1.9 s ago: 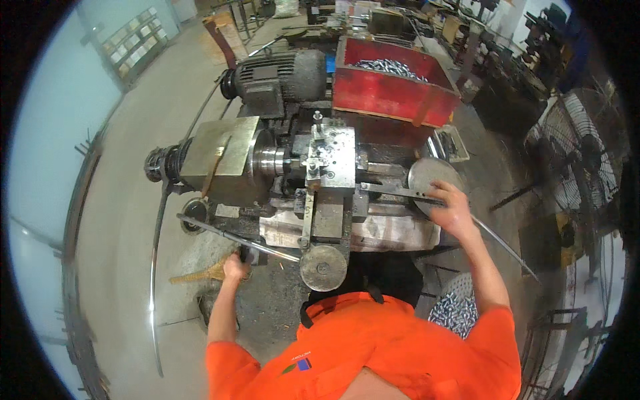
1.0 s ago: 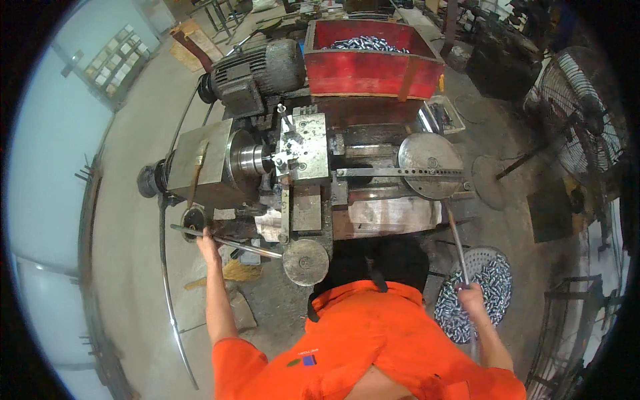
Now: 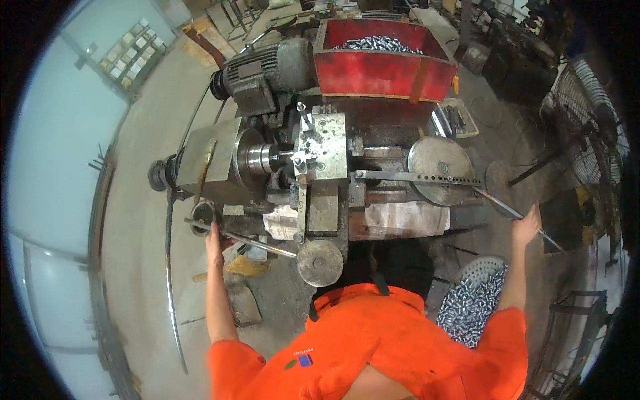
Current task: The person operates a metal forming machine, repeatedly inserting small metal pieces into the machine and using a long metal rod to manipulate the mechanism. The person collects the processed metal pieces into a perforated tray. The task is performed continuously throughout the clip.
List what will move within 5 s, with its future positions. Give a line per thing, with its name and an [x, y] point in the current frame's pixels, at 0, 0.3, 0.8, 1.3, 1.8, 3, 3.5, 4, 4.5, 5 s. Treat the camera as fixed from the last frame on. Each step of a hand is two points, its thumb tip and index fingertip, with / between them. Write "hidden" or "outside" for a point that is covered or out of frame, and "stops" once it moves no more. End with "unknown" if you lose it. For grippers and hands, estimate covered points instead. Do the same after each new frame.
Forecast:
long steel clamping rod: [168, 258] [168, 258] [168, 258] [168, 258] [176, 264] [156, 234] [183, 245] [177, 259] [185, 292] [185, 292]
left hand: [213, 227]/[220, 228] [249, 248]/[239, 250] [259, 253]/[249, 252] [257, 256]/[247, 256] [184, 285]/[180, 292] [173, 274]/[170, 266] [195, 268]/[195, 267] [193, 282]/[183, 280] [341, 247]/[333, 242] [331, 239]/[331, 250]
right hand: [517, 220]/[532, 204] [460, 256]/[477, 233] [442, 250]/[446, 228] [382, 193]/[373, 168] [280, 178]/[279, 170] [485, 276]/[485, 275] [465, 287]/[468, 287] [471, 252]/[471, 254] [353, 271]/[338, 257] [348, 262]/[335, 252]

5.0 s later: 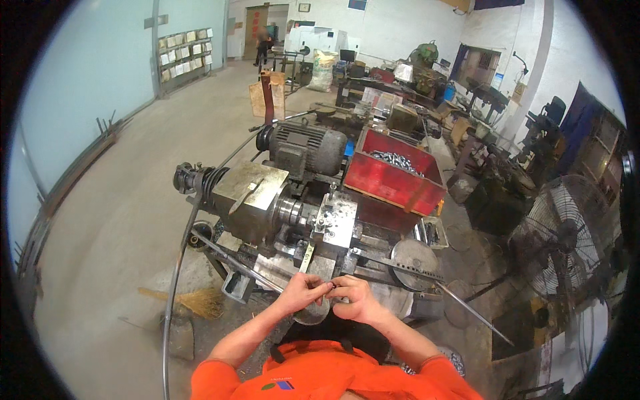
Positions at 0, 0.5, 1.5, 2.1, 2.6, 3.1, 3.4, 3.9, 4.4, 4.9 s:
steel feed lever on large disc: [477, 314] [477, 314] [477, 314] [477, 314] [475, 315] [435, 345] [417, 345] [451, 337] [469, 315] [472, 319]
long steel clamping rod: [175, 275] [175, 275] [143, 262] [152, 259] stops
small shiny metal piece: [331, 286] [318, 248] hidden [308, 215] stops
left hand: [330, 285]/[325, 295] [274, 275]/[279, 267] [136, 290]/[135, 288] [227, 293]/[221, 287] [212, 269]/[207, 266] [218, 248]/[215, 245] [215, 247]/[215, 247] [211, 248]/[209, 249] [221, 272]/[214, 272] [229, 294]/[221, 287]
right hand: [339, 305]/[331, 295] [331, 267]/[321, 261] [309, 228]/[312, 225] [371, 256]/[366, 241] [469, 321]/[475, 308] [432, 366]/[433, 364] [408, 370]/[403, 369] [454, 349]/[458, 347] [453, 330]/[473, 312] [455, 331]/[473, 314]

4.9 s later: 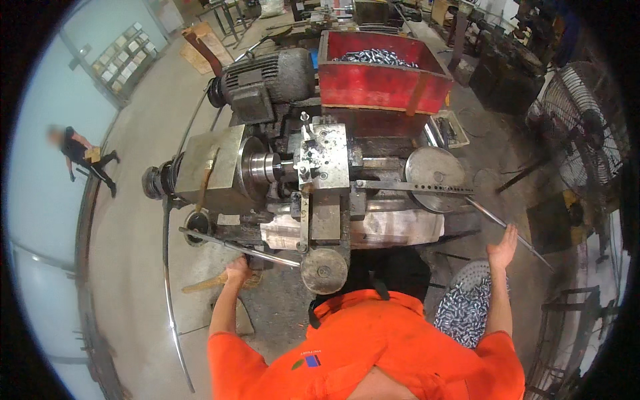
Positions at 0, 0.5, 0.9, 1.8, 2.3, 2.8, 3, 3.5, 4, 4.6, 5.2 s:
long steel clamping rod: [166, 272] [166, 272] [166, 270] [176, 251] [166, 249] [163, 247] [168, 250] [182, 260] [182, 260] [182, 260] [185, 276]
small shiny metal piece: [287, 162] [287, 162] [303, 132] [347, 60] hidden hidden hidden hidden hidden hidden hidden
small shiny metal piece: hidden hidden hidden hidden hidden hidden hidden [337, 251] [341, 256] [299, 187] [285, 169]
left hand: [253, 266]/[243, 261] [204, 264]/[199, 260] [174, 291]/[166, 298] [192, 288]/[186, 288] [176, 280]/[176, 279] [177, 273]/[175, 273] [183, 280]/[175, 275] [305, 232]/[312, 232] [332, 246]/[327, 260] [194, 263]/[195, 258] [203, 312]/[198, 316]
right hand: [494, 244]/[510, 224] [369, 179]/[360, 156] [288, 186]/[289, 175] [353, 99]/[350, 80] [481, 229]/[481, 218] [453, 281]/[456, 284] [459, 275]/[462, 276] [360, 281]/[356, 270] [352, 282]/[352, 275] [310, 198]/[304, 186] [293, 174]/[287, 167]

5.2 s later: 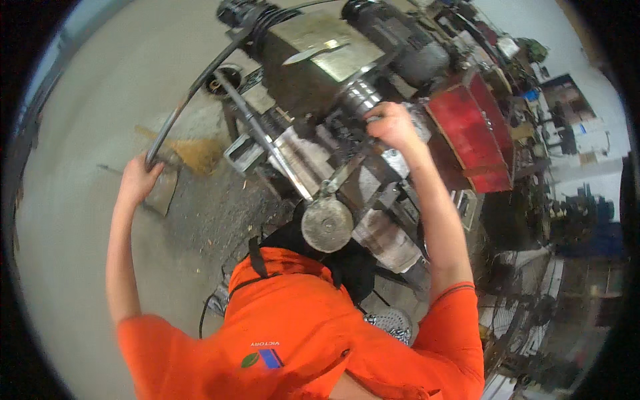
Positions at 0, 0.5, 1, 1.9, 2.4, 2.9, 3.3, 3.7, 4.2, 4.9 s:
steel feed lever on large disc: [454, 316] [454, 316] [439, 316] [413, 315] [399, 308] [447, 308] [456, 310] stops
steel cross-slide lever on small disc: [263, 138] [263, 138] [263, 138] [251, 134] [245, 131] [252, 133] stops
long steel clamping rod: [175, 115] [136, 95] [152, 93] [152, 93] [152, 93] [152, 93] [152, 93] [152, 93] [152, 93] [181, 103]
steel tool carriage block: [412, 130] [412, 130] [412, 130] [400, 137] [397, 135] [402, 139] stops
left hand: [160, 165]/[149, 165] [111, 118]/[111, 113] [229, 153]/[223, 145] [225, 90]/[220, 92] [229, 96]/[225, 91] [236, 96]/[232, 95] [231, 140]/[223, 132] [235, 156]/[224, 150] [213, 144]/[213, 135] [163, 149]/[149, 155]
right hand: [372, 127]/[369, 117] [381, 123]/[380, 119] [441, 208]/[443, 189] [397, 334]/[404, 329] [365, 331]/[367, 319] [440, 315]/[456, 310] [404, 304]/[427, 299] [383, 295]/[391, 287] [416, 186]/[421, 168] [380, 127]/[382, 121]

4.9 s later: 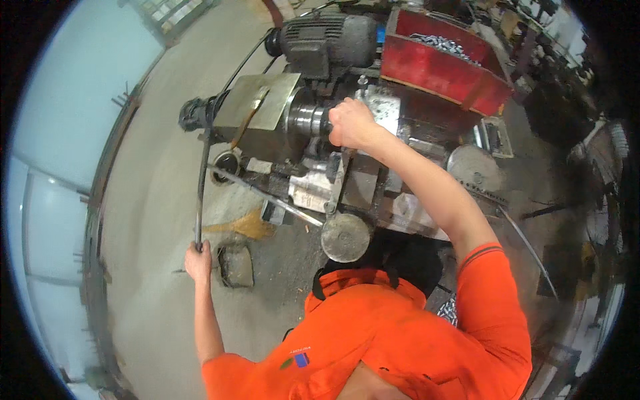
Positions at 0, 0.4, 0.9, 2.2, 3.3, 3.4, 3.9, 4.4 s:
long steel clamping rod: [200, 205] [201, 189] [193, 241] [193, 241] [193, 241] [193, 241] [193, 241] [199, 213]
small shiny metal piece: hidden hidden hidden hidden [373, 197] [363, 191] [333, 129] hidden
left hand: [207, 242]/[200, 251] [226, 214]/[215, 204] [286, 185]/[283, 186] [282, 183]/[280, 182] [380, 197]/[376, 210] [365, 193]/[363, 204] [190, 244]/[185, 235] [204, 254]/[199, 255]
right hand: [343, 130]/[342, 123] [423, 124]/[414, 95] [504, 284]/[507, 276] [480, 303]/[479, 300] [387, 229]/[375, 213] [379, 223]/[366, 206] [341, 138]/[336, 132] [342, 139]/[341, 135]

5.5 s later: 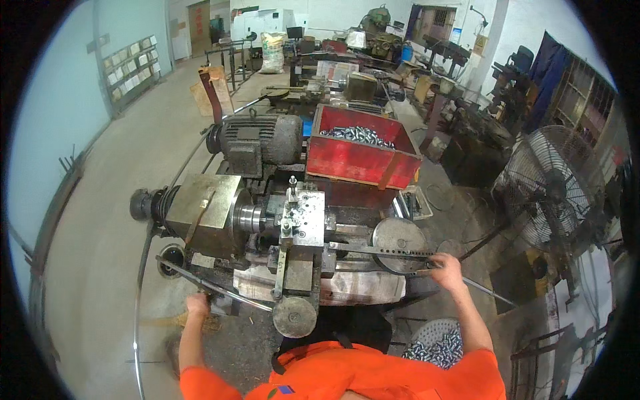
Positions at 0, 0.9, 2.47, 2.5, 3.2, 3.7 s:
steel feed lever on large disc: [478, 286] [425, 326] [477, 286] [473, 283] [462, 291] [462, 291]
long steel clamping rod: [138, 295] [138, 295] [138, 295] [138, 295] [137, 285] [159, 303]
left hand: [208, 304]/[204, 299] [195, 271]/[196, 271] [222, 306]/[214, 303] [221, 306]/[213, 303] [139, 281]/[137, 276] [170, 328]/[159, 332]
right hand: [434, 273]/[433, 259] [423, 350]/[422, 344] [470, 285]/[472, 279] [470, 285]/[473, 278] [321, 226]/[310, 211] [278, 225]/[280, 220]

